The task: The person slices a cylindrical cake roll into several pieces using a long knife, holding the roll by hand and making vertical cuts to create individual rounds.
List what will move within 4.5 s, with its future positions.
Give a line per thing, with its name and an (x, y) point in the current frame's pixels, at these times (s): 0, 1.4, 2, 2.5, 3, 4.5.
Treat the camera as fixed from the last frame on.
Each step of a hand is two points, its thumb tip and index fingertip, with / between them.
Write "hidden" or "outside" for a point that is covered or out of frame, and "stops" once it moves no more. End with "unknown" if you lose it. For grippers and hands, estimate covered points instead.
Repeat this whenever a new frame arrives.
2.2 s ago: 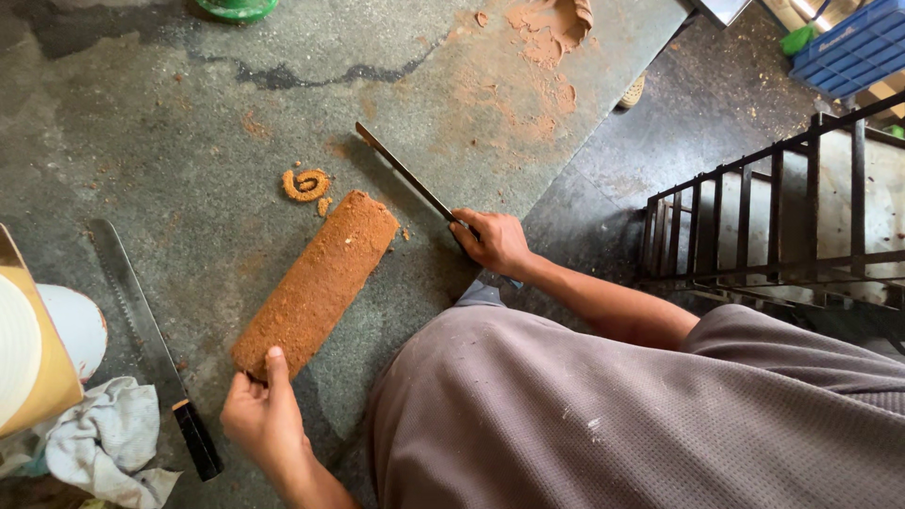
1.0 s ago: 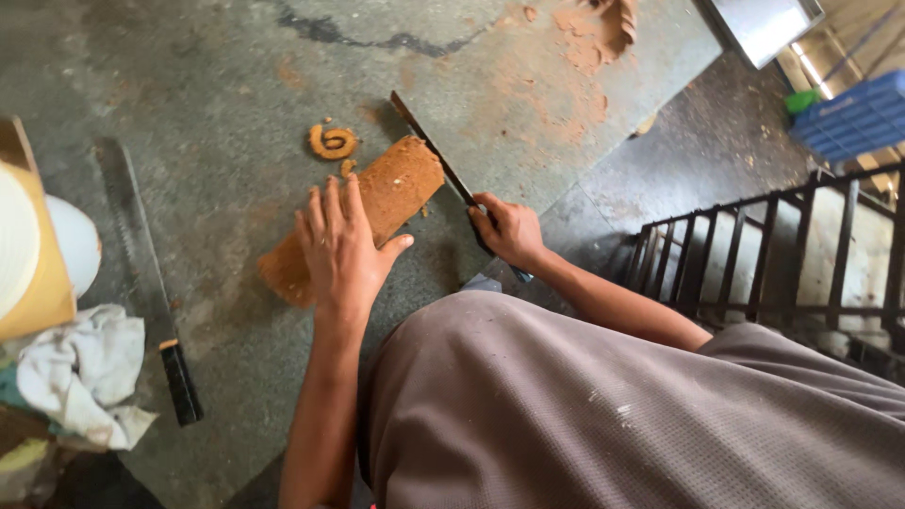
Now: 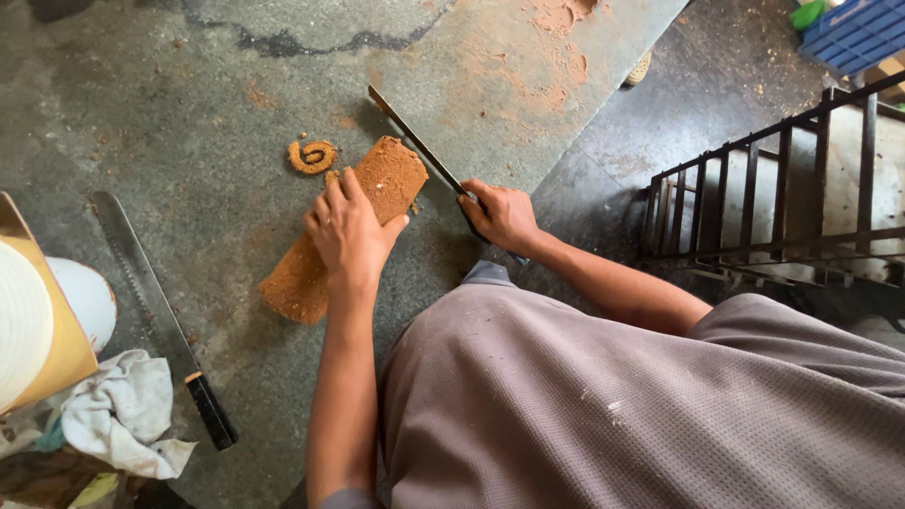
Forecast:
long knife with dark handle: (428, 156) (395, 155) (392, 159) (418, 180) (406, 172) (383, 152)
left hand: (403, 221)/(341, 171) (413, 207)/(353, 154) (411, 198)/(353, 155) (408, 201)/(353, 154) (407, 197)/(355, 157) (404, 197)/(360, 163)
right hand: (463, 201)/(463, 188) (446, 208)/(438, 189) (450, 210)/(443, 195) (462, 220)/(457, 204) (454, 214)/(448, 198) (437, 199)/(430, 187)

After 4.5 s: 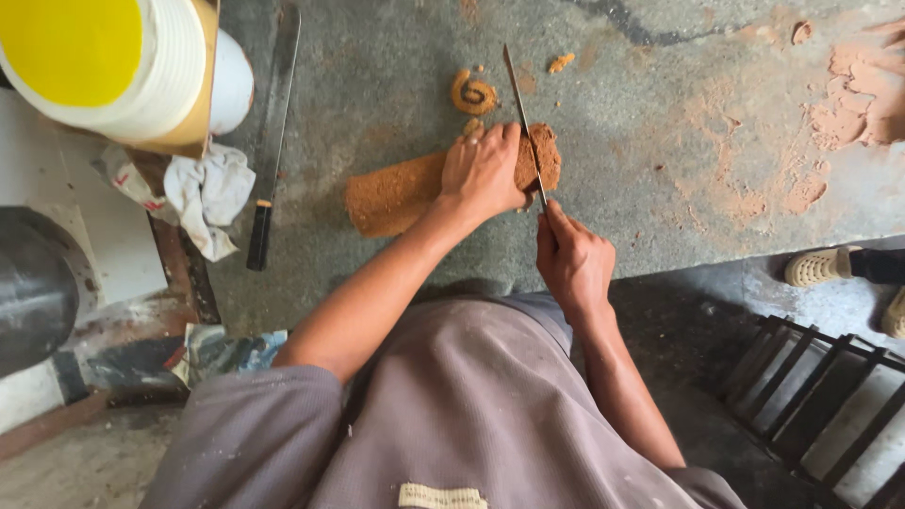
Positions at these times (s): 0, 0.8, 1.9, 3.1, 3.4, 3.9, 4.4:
long knife with dark handle: (533, 148) (527, 147) (541, 226) (627, 219) (613, 203) (615, 191) (571, 174)
brown cylindrical cake roll: (450, 181) (448, 182) (442, 184) (426, 201) (428, 202) (429, 197) (465, 182)
round spiral cake slice: hidden (548, 156) (548, 156) (584, 152) stops
left hand: (522, 195)/(508, 138) (521, 199)/(507, 137) (525, 203)/(508, 137) (567, 186)/(585, 98) (498, 238)/(500, 143) (499, 220)/(497, 139) (531, 205)/(520, 122)
right hand: (544, 226)/(549, 211) (541, 223)/(546, 207) (550, 275)/(553, 259) (601, 294)/(617, 279) (594, 280)/(608, 265) (601, 268)/(612, 251) (575, 253)/(586, 234)

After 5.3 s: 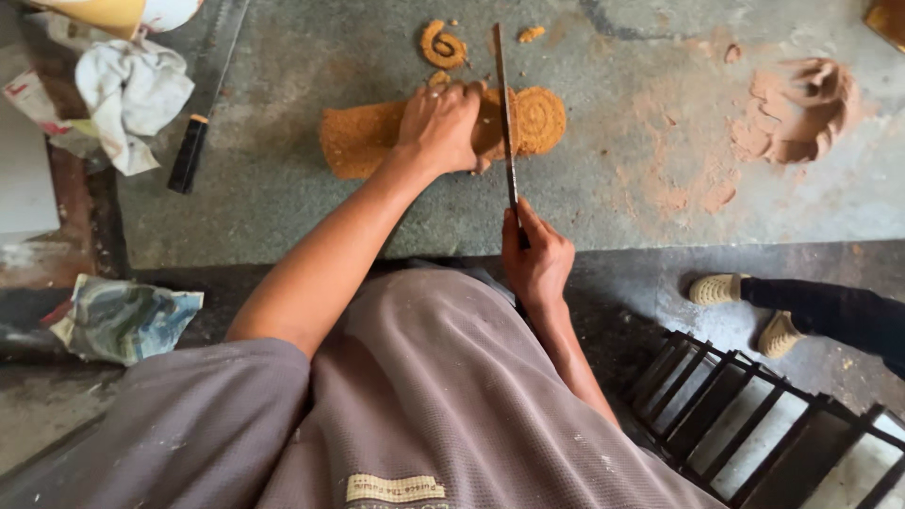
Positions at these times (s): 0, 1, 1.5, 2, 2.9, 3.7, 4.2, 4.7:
long knife with dark handle: (509, 141) (503, 154) (501, 137) (497, 130) (497, 186) (600, 136) (631, 140) (642, 127)
brown cylindrical cake roll: (419, 134) (417, 140) (412, 137) (412, 137) (412, 139) (388, 148) stops
round spiral cake slice: hidden hidden (508, 119) (508, 119) (508, 119) (511, 121) (555, 121) (543, 120)
left hand: (481, 170)/(470, 89) (470, 167)/(469, 93) (472, 165)/(473, 90) (479, 171)/(479, 85) (477, 171)/(477, 87) (507, 159)/(519, 68) (536, 154)/(570, 81) (465, 187)/(494, 85)
right hand: (511, 216)/(518, 199) (503, 218)/(510, 202) (503, 204)/(510, 191) (500, 194)/(505, 185) (500, 232)/(505, 217) (582, 198)/(595, 182) (602, 207)/(619, 194) (610, 196)/(626, 184)

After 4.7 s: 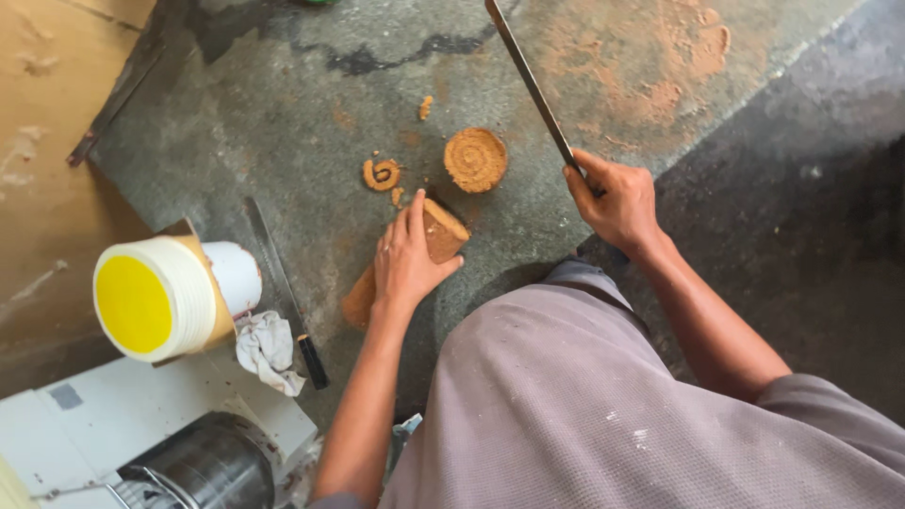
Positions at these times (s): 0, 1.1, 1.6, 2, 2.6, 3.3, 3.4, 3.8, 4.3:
long knife with dark handle: (542, 102) (443, 198) (436, 199) (455, 218) (443, 204) (450, 212) (461, 224) (469, 221) (432, 193)
brown cylindrical cake roll: (403, 266) (420, 237) (425, 239) (431, 238) (427, 234) (430, 238) (428, 239) (426, 239) (421, 243)
left hand: (460, 259)/(412, 184) (467, 231)/(415, 184) (471, 233)/(415, 188) (470, 231)/(421, 196) (468, 228)/(424, 194) (470, 230)/(424, 189) (471, 231)/(426, 190) (470, 229)/(424, 188) (475, 237)/(412, 185)
right hand: (568, 173)/(574, 151) (490, 247)/(487, 229) (486, 250)/(482, 232) (499, 263)/(496, 245) (488, 252)/(489, 239) (490, 253)/(495, 249) (497, 262)/(498, 252) (505, 259)/(504, 245) (485, 252)/(479, 235)

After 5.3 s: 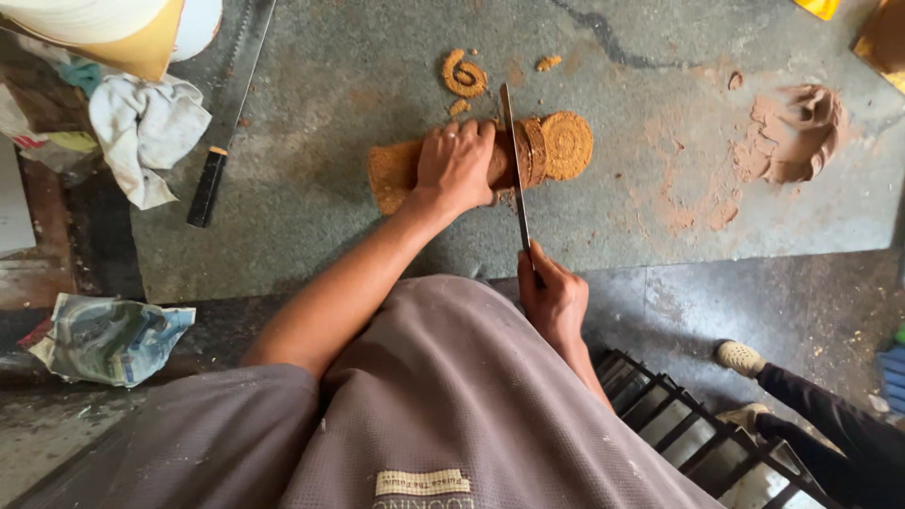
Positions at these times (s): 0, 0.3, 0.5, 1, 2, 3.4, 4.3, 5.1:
long knife with dark handle: (518, 184) (511, 135) (516, 179) (510, 165) (501, 158) (500, 183) (495, 173) (502, 206)
left hand: (482, 185)/(482, 130) (483, 190)/(481, 125) (484, 190)/(485, 120) (491, 190)/(486, 126) (483, 204)/(470, 121) (475, 193)/(469, 133) (479, 194)/(470, 126) (484, 191)/(476, 118)
right hand: (521, 244)/(529, 227) (516, 212)/(522, 199) (522, 243)/(528, 229) (515, 231)/(517, 223) (507, 232)/(515, 214) (506, 250)/(511, 238) (501, 237)/(505, 222) (506, 262)/(510, 242)

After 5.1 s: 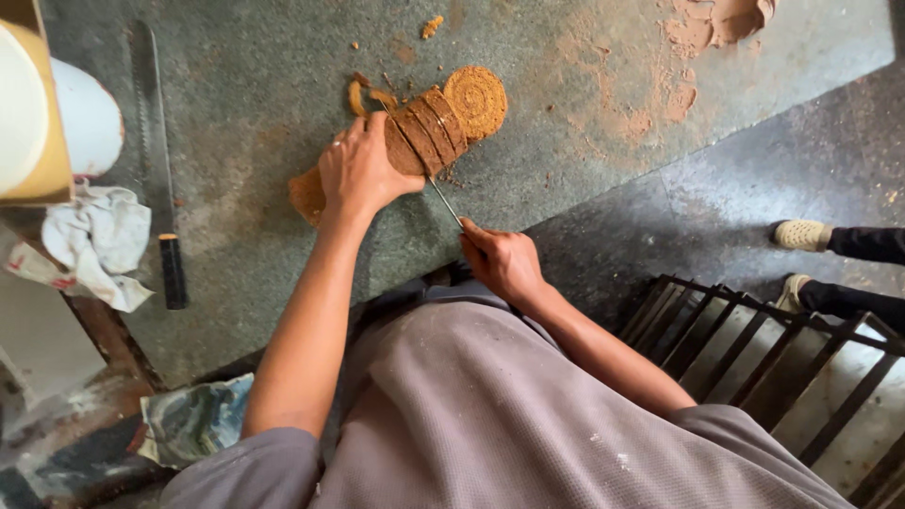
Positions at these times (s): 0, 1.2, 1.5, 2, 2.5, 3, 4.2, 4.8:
long knife with dark handle: (437, 191) (434, 210) (425, 192) (568, 148) (573, 159) (564, 151) (556, 142) (551, 144)
right hand: (463, 242)/(460, 222) (451, 264)/(453, 243) (445, 257)/(449, 232) (535, 213)/(551, 204) (528, 196)/(552, 196) (522, 198)/(540, 196) (519, 193)/(539, 189) (517, 192)/(534, 191)

